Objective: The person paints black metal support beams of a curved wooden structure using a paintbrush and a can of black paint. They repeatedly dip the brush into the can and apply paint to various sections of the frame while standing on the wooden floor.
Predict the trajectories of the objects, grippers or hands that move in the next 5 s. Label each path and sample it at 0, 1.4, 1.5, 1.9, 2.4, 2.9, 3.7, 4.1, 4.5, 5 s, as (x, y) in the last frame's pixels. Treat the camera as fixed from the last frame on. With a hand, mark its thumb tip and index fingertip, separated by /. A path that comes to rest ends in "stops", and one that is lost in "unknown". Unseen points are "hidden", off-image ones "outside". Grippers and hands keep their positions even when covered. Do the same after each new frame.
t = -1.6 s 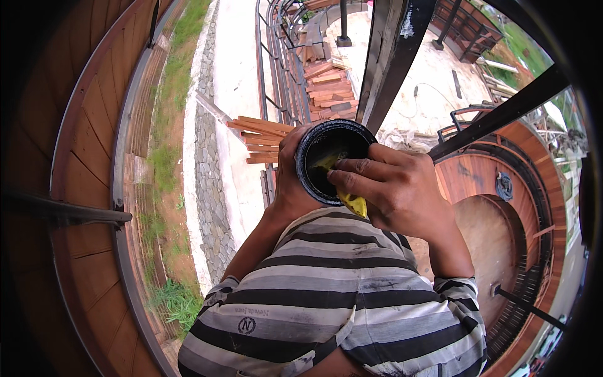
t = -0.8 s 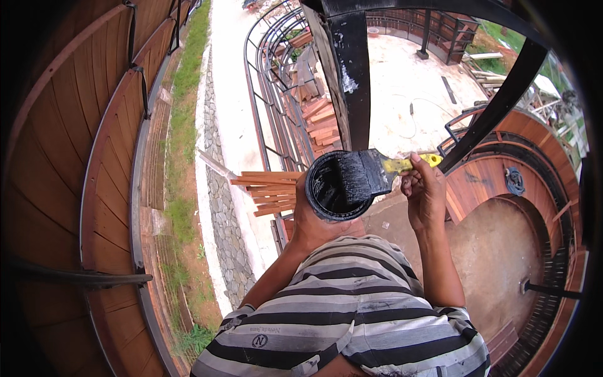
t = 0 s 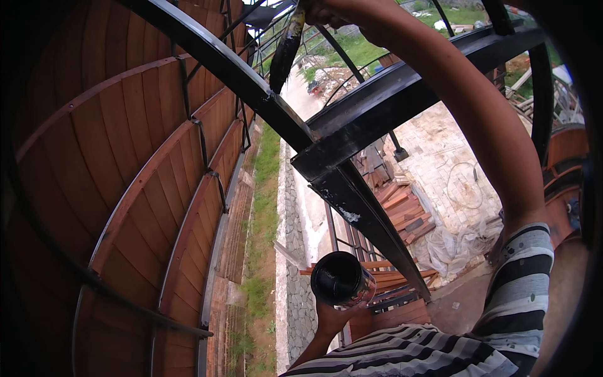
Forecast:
can of black paint: (342, 280) (339, 274) (339, 275) (340, 278) (340, 282) (342, 280) (326, 285) (321, 283) (315, 283) (315, 281)
yellow-handled paintbrush: (290, 40) (318, 65) (322, 70) (311, 69) (311, 65) outside outside outside outside outside
left hand: (365, 304)/(339, 276) (362, 293)/(335, 273) (362, 294)/(335, 273) (362, 296)/(336, 275) (364, 302)/(337, 280) (365, 298)/(336, 278) (350, 300)/(319, 284) (346, 296)/(316, 281) (340, 295)/(310, 281) (339, 292)/(310, 278)
right hand: outside/(299, 5) (305, 26)/(322, 48) (307, 29)/(325, 51) (310, 36)/(323, 55) (302, 38)/(319, 60) outside outside outside unknown

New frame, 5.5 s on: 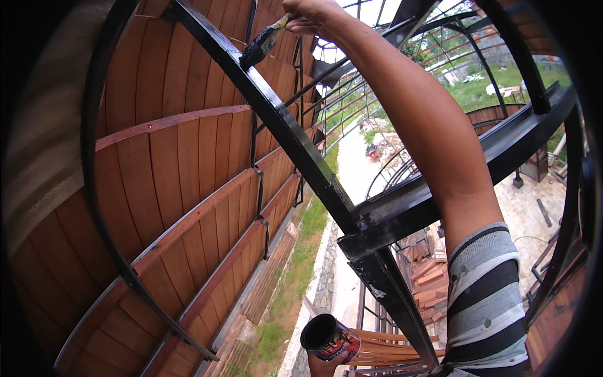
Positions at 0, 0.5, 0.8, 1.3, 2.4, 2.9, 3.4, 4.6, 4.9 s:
can of black paint: (330, 339) (333, 344) (335, 346) (346, 348) (338, 359) (339, 365) (340, 358) (338, 356) (339, 353)
yellow-handled paintbrush: (270, 36) (285, 57) (307, 91) (349, 124) (350, 206) (359, 223) (355, 198) (364, 171) (312, 114)
left hand: (348, 353)/(325, 336) (354, 357)/(331, 340) (351, 360)/(332, 344) (360, 362)/(342, 346) (353, 372)/(333, 354) outside/(333, 359) (355, 375)/(336, 353) (350, 373)/(333, 352) (355, 368)/(337, 347)
right hand: (274, 10)/(281, 16) (297, 32)/(301, 42) (300, 55)/(309, 65) (357, 94)/(361, 103) (358, 205)/(339, 192) (375, 220)/(358, 211) (362, 194)/(359, 175) (362, 131)/(372, 143) (315, 57)/(326, 71)

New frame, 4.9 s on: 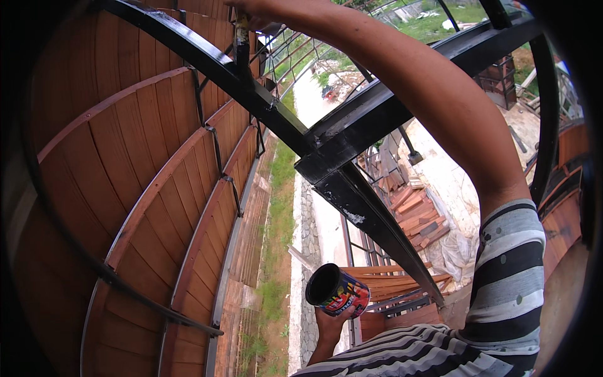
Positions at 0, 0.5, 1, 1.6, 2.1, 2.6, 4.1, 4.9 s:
can of black paint: (336, 290) (330, 291) (335, 295) (333, 296) (348, 290) (355, 294) (392, 304) (370, 287)
yellow-handled paintbrush: (242, 40) outside (240, 15) (212, 6) (291, 55) hidden (379, 306) (349, 280)
left hand: (356, 304)/(333, 285) (350, 304)/(326, 286) (354, 306)/(331, 289) (352, 307)/(327, 292) (369, 302)/(343, 283) (376, 313)/(339, 292) (397, 326)/(369, 292) (365, 306)/(362, 272)
right hand: outside outside outside outside (306, 1)/(314, 7) unknown

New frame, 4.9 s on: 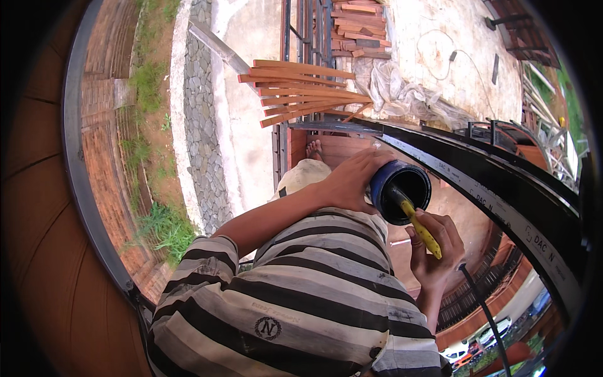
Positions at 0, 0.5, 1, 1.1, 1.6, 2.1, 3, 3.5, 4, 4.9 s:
can of black paint: (399, 192) (412, 160) (435, 137) (440, 138) (447, 108) (434, 52) (485, 63) (532, 113) (550, 173) (535, 182)
yellow-handled paintbrush: (412, 214) (430, 175) (452, 164) (456, 163) (459, 127) (452, 45) (530, 97) (571, 208) hidden hidden
left hand: (377, 211)/(393, 158) (390, 181)/(408, 124) (413, 158)/(431, 94) (415, 159)/(436, 95) (415, 118)/(453, 75) (406, 60)/(442, 25) (462, 71)/(495, 56) (501, 114)/(543, 90) (512, 163)/(565, 145) (494, 176)/(548, 155)
right hand: (412, 226)/(422, 214) (427, 191)/(439, 174) (445, 175)/(461, 158) (449, 176)/(466, 159) (451, 125)/(466, 119) (444, 50)/(460, 44) (548, 132)/(540, 137) unknown

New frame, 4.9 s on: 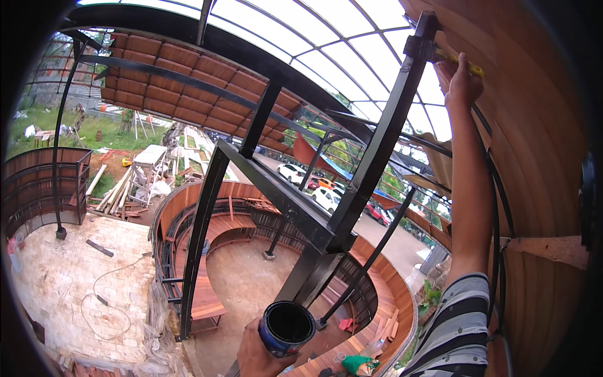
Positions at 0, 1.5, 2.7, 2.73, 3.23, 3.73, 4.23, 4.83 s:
can of black paint: (286, 328) (318, 358) (312, 356) (311, 355) (310, 359) (307, 357) (305, 357) (297, 355)
yellow-handled paintbrush: (439, 55) (426, 25) (430, 19) (428, 23) (426, 26) (388, 148) (414, 67) (365, 178)
left hand: (302, 355)/(262, 319) outside/(296, 347) outside/(291, 344) outside/(290, 343) outside/(289, 345) outside/(285, 344) outside/(283, 345) outside/(276, 343)
right hand: (461, 53)/(455, 59) (429, 6)/(438, 7) (427, 21)/(431, 11) (426, 25)/(429, 15) (426, 26)/(428, 16) (398, 155)/(392, 148) (412, 82)/(417, 77) (370, 188)/(376, 178)

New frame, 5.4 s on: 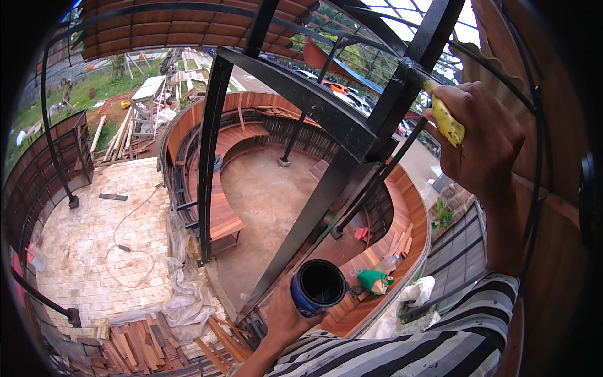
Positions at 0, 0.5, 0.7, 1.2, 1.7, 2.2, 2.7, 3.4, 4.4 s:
can of black paint: (318, 287) (318, 287) (317, 288) (314, 296) (312, 298) (312, 299) (318, 297) (330, 298) (329, 294)
yellow-handled paintbrush: (432, 92) (411, 142) (466, 93) (457, 125) (428, 156) (444, 137) (484, 104) (492, 4) hidden
left hand: (323, 312)/(294, 274) (325, 313)/(294, 274) (324, 312)/(293, 272) (320, 319)/(293, 282) (318, 320)/(293, 285) (319, 322)/(292, 285) (323, 321)/(296, 284) (336, 323)/(313, 284) (329, 319)/(311, 279)
right hand: (423, 122)/(431, 107) (414, 162)/(425, 148) (470, 116)/(476, 104) (475, 151)/(474, 131) (453, 173)/(452, 158) (468, 157)/(469, 142) (469, 117)/(475, 107) (493, 11)/(497, 6) unknown

